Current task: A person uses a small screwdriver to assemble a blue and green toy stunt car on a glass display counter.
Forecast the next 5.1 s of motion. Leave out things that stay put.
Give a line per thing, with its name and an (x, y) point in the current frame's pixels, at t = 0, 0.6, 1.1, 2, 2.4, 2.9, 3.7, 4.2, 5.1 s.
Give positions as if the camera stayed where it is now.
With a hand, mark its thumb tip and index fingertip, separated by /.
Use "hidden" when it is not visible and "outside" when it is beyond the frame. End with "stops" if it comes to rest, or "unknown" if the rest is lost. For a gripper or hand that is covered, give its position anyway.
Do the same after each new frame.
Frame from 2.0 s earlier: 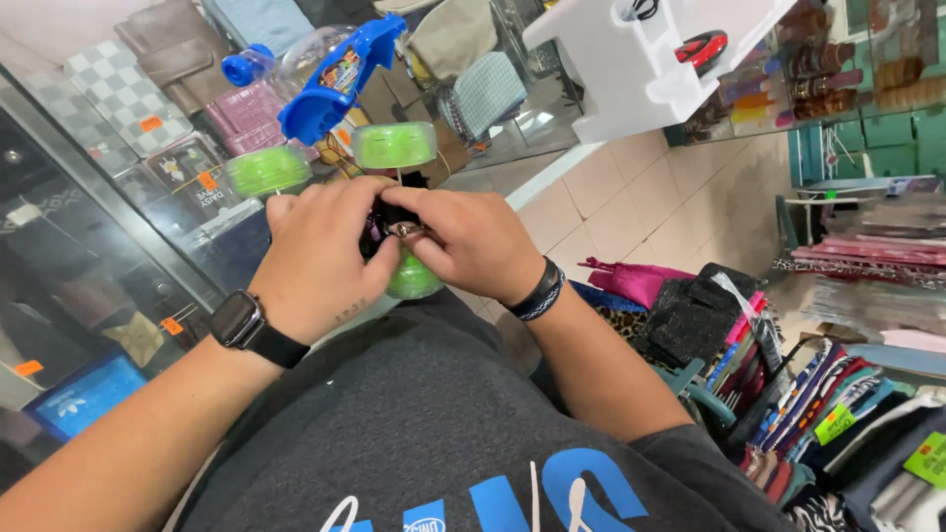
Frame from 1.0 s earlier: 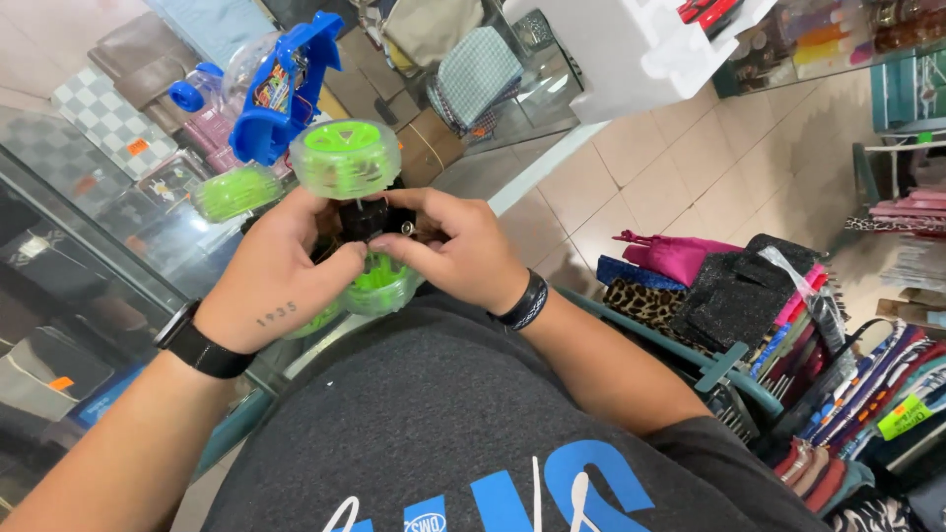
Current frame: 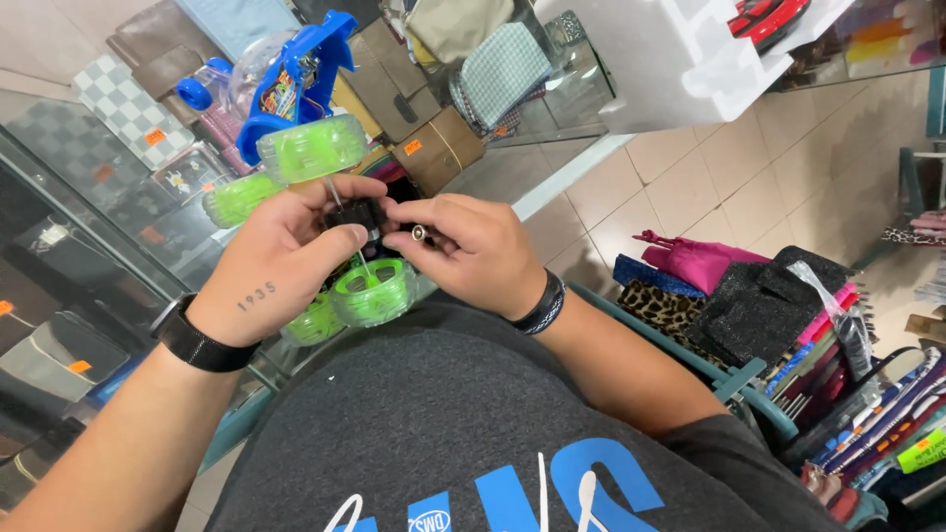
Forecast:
toy car chassis with green wheels: (325, 231) (325, 235) (319, 239) (306, 248) (301, 256) (298, 249) (306, 243) (313, 241) (315, 250)
small metal screwdriver: (415, 233) (407, 224) (405, 84) (473, 174) (431, 229) (404, 233) (375, 297) (378, 278) (369, 217)
left hand: (361, 229)/(389, 194) (360, 235)/(389, 199) (350, 248)/(373, 209) (331, 261)/(359, 202) (330, 268)/(353, 199) (326, 253)/(349, 209) (337, 244)/(345, 193) (340, 249)/(349, 201) (342, 251)/(359, 213)
right hand: (390, 240)/(390, 213) (398, 233)/(397, 233) (398, 94)/(395, 99) (465, 162)/(444, 158) (457, 224)/(441, 210) (442, 239)/(426, 223) (365, 298)/(345, 283) (355, 281)/(346, 267) (350, 225)/(347, 227)

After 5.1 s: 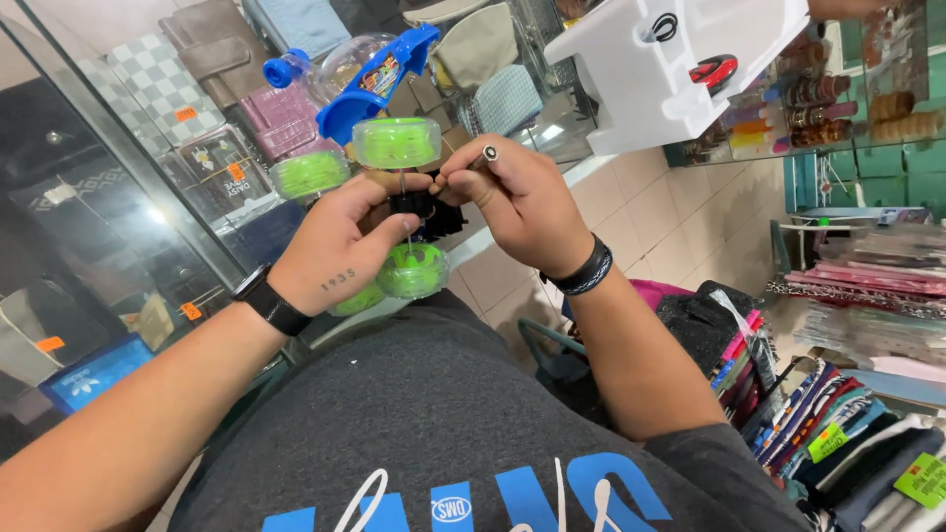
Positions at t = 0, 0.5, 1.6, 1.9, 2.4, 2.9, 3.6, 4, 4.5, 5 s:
small metal screwdriver: (467, 167) (461, 178) (458, 241) (476, 214) (495, 203) (475, 176) (479, 213) (468, 231) (479, 221) (492, 221)
right hand: (453, 171)/(444, 176) (449, 180)/(437, 185) (440, 240)/(430, 253) (453, 206)/(447, 212) (476, 204)/(466, 210) (460, 176)/(452, 180) (463, 209)/(449, 223) (460, 224)/(442, 240) (466, 217)/(453, 214) (482, 214)/(466, 211)

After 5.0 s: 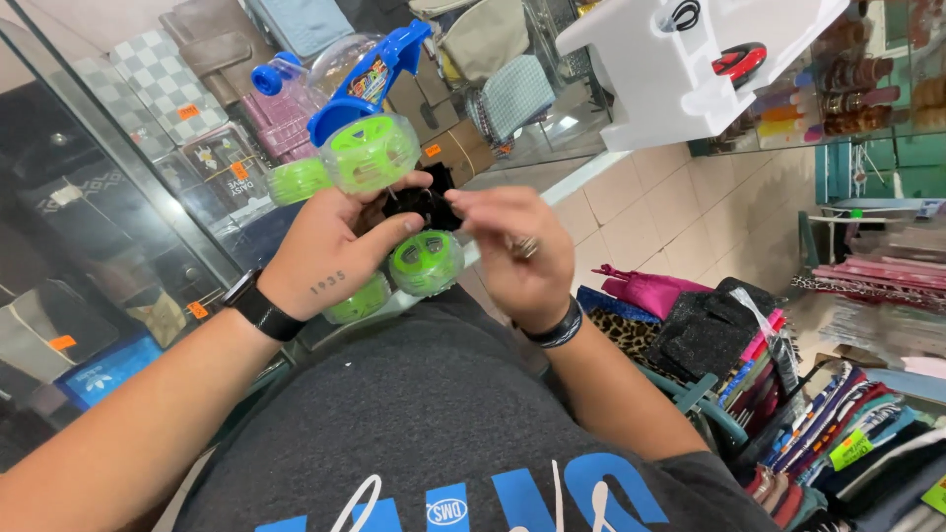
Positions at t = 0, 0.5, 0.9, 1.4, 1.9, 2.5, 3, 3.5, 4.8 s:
toy car chassis with green wheels: (381, 211) (387, 220) (371, 224) (374, 227) (369, 228) (367, 234) (359, 237) (360, 236) (365, 231)
small metal screwdriver: (491, 231) (493, 191) (476, 237) (469, 211) (450, 217) (421, 222) (412, 245) (412, 232) (424, 247)
left hand: (415, 215)/(423, 176) (420, 218)/(433, 174) (403, 235)/(394, 183) (402, 239)/(396, 187) (398, 243)/(392, 190) (408, 251)/(399, 202) (402, 250)/(395, 206) (405, 249)/(392, 209) (403, 252)/(396, 202)
right hand: (481, 224)/(464, 221) (498, 186)/(501, 179) (466, 237)/(462, 230) (472, 210)/(468, 197) (450, 223)/(453, 210) (436, 205)/(402, 209) (426, 248)/(397, 229) (425, 215)/(381, 211) (428, 254)/(411, 223)

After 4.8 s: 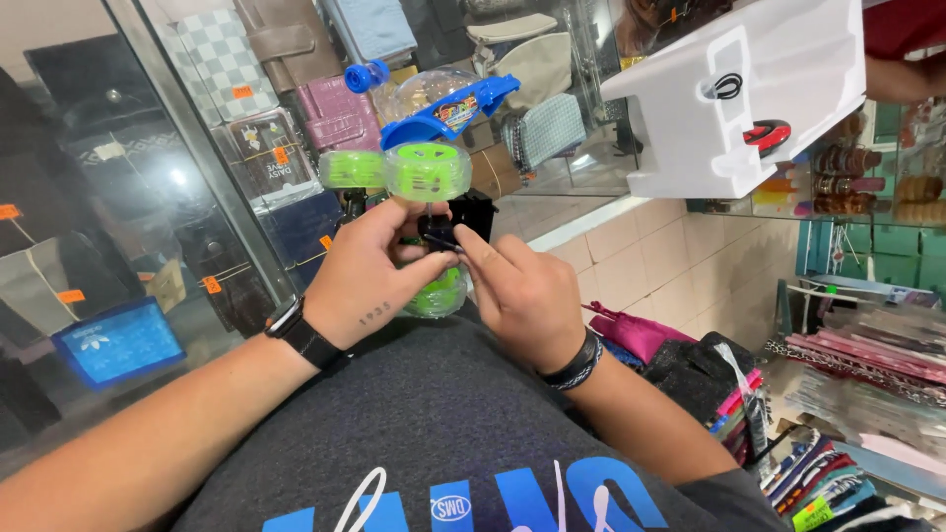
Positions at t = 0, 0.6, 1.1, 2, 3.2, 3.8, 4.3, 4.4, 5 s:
toy car chassis with green wheels: (409, 229) (417, 230) (421, 233) (424, 237) (425, 234) (425, 233) (426, 235) (427, 236) (436, 240)
small metal screwdriver: (466, 253) (478, 246) (487, 249) (482, 251) (474, 257) (471, 255) (473, 255) (476, 258) (493, 266)
left hand: (443, 255)/(442, 206) (454, 257)/(455, 211) (440, 237)/(465, 206) (448, 242)/(463, 215) (468, 252)/(460, 214) (460, 241)/(456, 215) (451, 236)/(462, 220) (452, 238)/(463, 221) (461, 250)/(472, 225)
right hand: (468, 260)/(457, 227) (491, 250)/(470, 221) (502, 251)/(481, 226) (488, 261)/(481, 228) (483, 267)/(479, 229) (478, 268)/(476, 225) (481, 270)/(477, 229) (483, 272)/(479, 232) (493, 270)/(477, 251)

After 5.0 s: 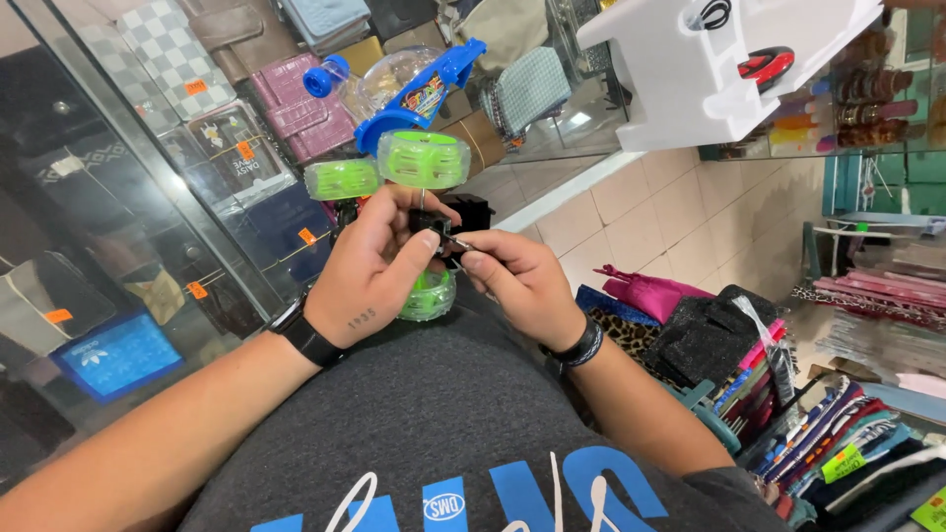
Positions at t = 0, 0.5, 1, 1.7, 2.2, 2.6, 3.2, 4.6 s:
toy car chassis with green wheels: (399, 226) (402, 226) (399, 224) (392, 217) (390, 221) (391, 221) (399, 218) (618, 249)
small metal screwdriver: (467, 247) (474, 239) (461, 248) (454, 248) (472, 251) (466, 252) (503, 203) hidden
left hand: (426, 234)/(438, 205) (437, 240)/(442, 197) (438, 236)/(442, 194) (434, 229)/(435, 190) (439, 237)/(430, 201) (421, 231)/(416, 195) (394, 225)/(411, 192) (679, 288)/(675, 289)
right hand: (468, 251)/(449, 233) (482, 242)/(467, 231) (468, 259)/(459, 229) (456, 260)/(451, 241) (477, 251)/(467, 238) (486, 257)/(468, 246) (506, 209)/(499, 208) (607, 248)/(584, 242)

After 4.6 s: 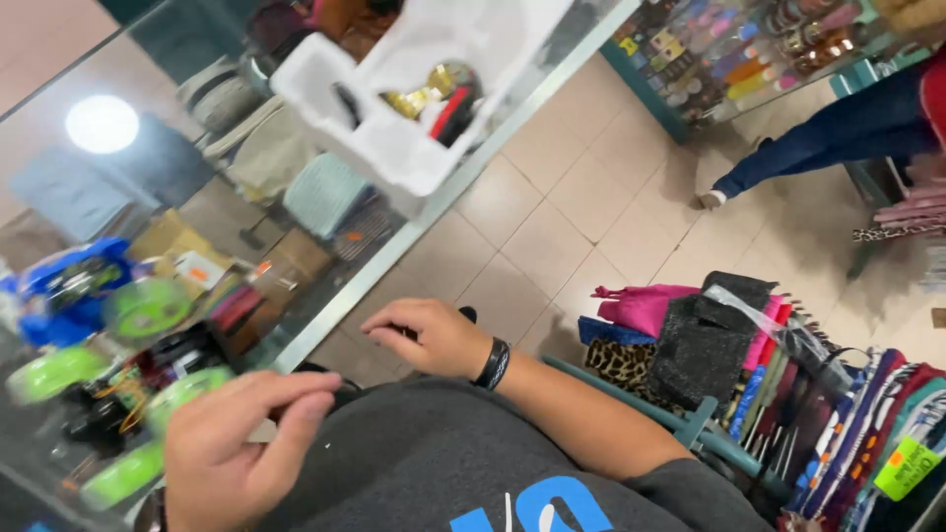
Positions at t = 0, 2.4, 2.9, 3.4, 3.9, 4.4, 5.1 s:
left hand: (319, 391)/(334, 388) outside outside outside outside outside outside
right hand: (375, 333)/(360, 332) (922, 411)/(911, 408) (936, 492)/outside outside outside outside outside

